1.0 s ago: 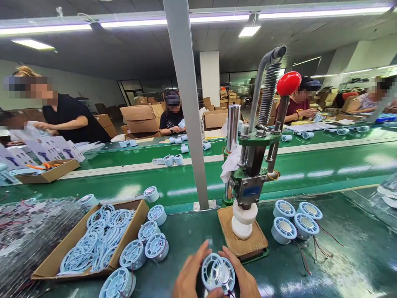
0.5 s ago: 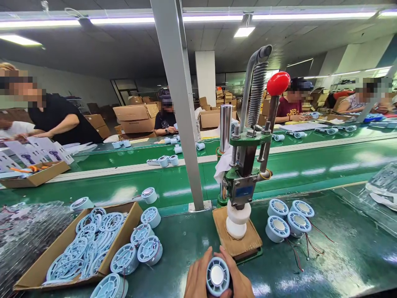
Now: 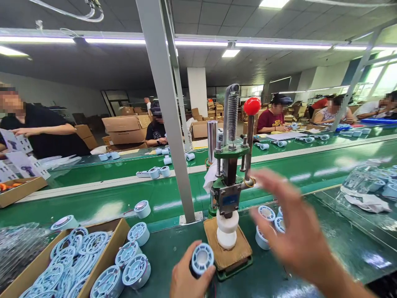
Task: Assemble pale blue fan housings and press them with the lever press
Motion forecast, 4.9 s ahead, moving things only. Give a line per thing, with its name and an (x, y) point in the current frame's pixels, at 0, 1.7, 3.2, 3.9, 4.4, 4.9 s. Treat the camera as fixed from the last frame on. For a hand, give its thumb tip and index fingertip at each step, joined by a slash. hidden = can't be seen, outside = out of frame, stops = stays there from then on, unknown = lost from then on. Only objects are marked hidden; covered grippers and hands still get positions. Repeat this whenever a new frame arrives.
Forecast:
press lever with red knob: (252, 106) (317, 154) (251, 110) stops
pale blue fan housing: (202, 259) (225, 235) hidden (258, 233) stops
pale blue fan housing: (142, 209) (142, 209) (142, 209) hidden hidden outside
pale blue ring grille: hidden hidden hidden (100, 237) (188, 297) outside
left hand: (208, 269)/(202, 246) (231, 236)/(221, 219) (129, 243)/(133, 237) (102, 247)/(103, 251) outside/(190, 293) (182, 296)/(188, 285)
right hand: (248, 211)/(253, 173) (323, 158)/(302, 150) unknown

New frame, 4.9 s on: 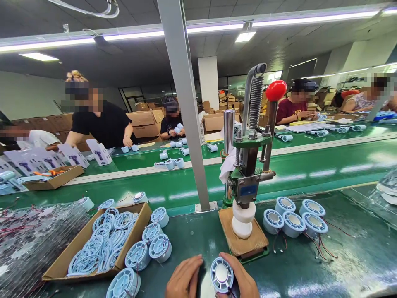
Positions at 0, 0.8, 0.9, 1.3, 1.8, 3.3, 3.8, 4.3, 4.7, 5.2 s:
press lever with red knob: (276, 90) (276, 90) (276, 90) (276, 90) (276, 90) hidden (269, 103) (275, 92) stops
pale blue fan housing: (222, 275) (220, 278) (218, 278) (222, 276) (219, 255) (244, 230) (244, 229) (243, 228) (273, 233) (283, 232)
pale blue fan housing: (140, 198) (140, 198) (140, 198) (140, 198) (140, 198) hidden (190, 248) (210, 237) stops
pale blue ring grille: (201, 274) (195, 281) (213, 278) (221, 275) (219, 253) hidden hidden hidden hidden hidden
pale blue ring grille: hidden hidden hidden hidden hidden hidden hidden hidden (120, 221) (184, 271)
left hand: (199, 268)/(205, 260) (202, 293)/(191, 258) (219, 294)/(202, 252) (226, 286)/(216, 252) (224, 264)/(217, 239) unknown
right hand: (222, 286)/(220, 258) (222, 289)/(220, 260) (223, 285)/(221, 258) (227, 281)/(224, 255) (310, 78)/(280, 78) unknown

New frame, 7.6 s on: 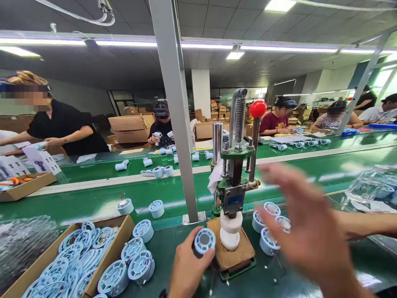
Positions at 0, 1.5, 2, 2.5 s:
pale blue fan housing: (205, 243) (229, 241) stops
pale blue fan housing: (156, 208) (169, 213) stops
left hand: (211, 254)/(208, 234) (172, 215)/(175, 202) (174, 233)/(179, 218) (171, 217)/(172, 206)

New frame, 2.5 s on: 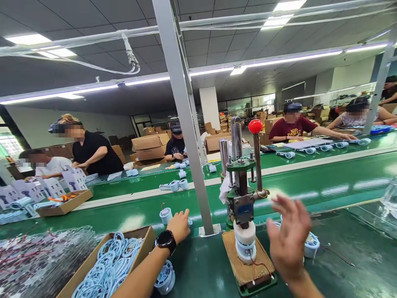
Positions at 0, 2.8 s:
pale blue fan housing: (189, 222) (179, 264)
pale blue fan housing: (166, 215) outside
left hand: (189, 225)/(189, 215) outside/(211, 290)
right hand: (269, 218)/(297, 199) outside/(233, 278)

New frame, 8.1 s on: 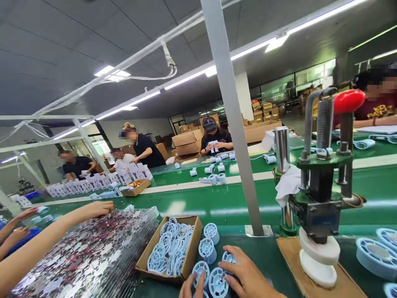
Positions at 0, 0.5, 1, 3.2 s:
pale blue fan housing: (230, 261) (236, 254) (232, 263) (229, 260)
right hand: (226, 283)/(217, 269) (233, 267)/(225, 258) (239, 282)/(223, 258) (228, 266)/(215, 253)

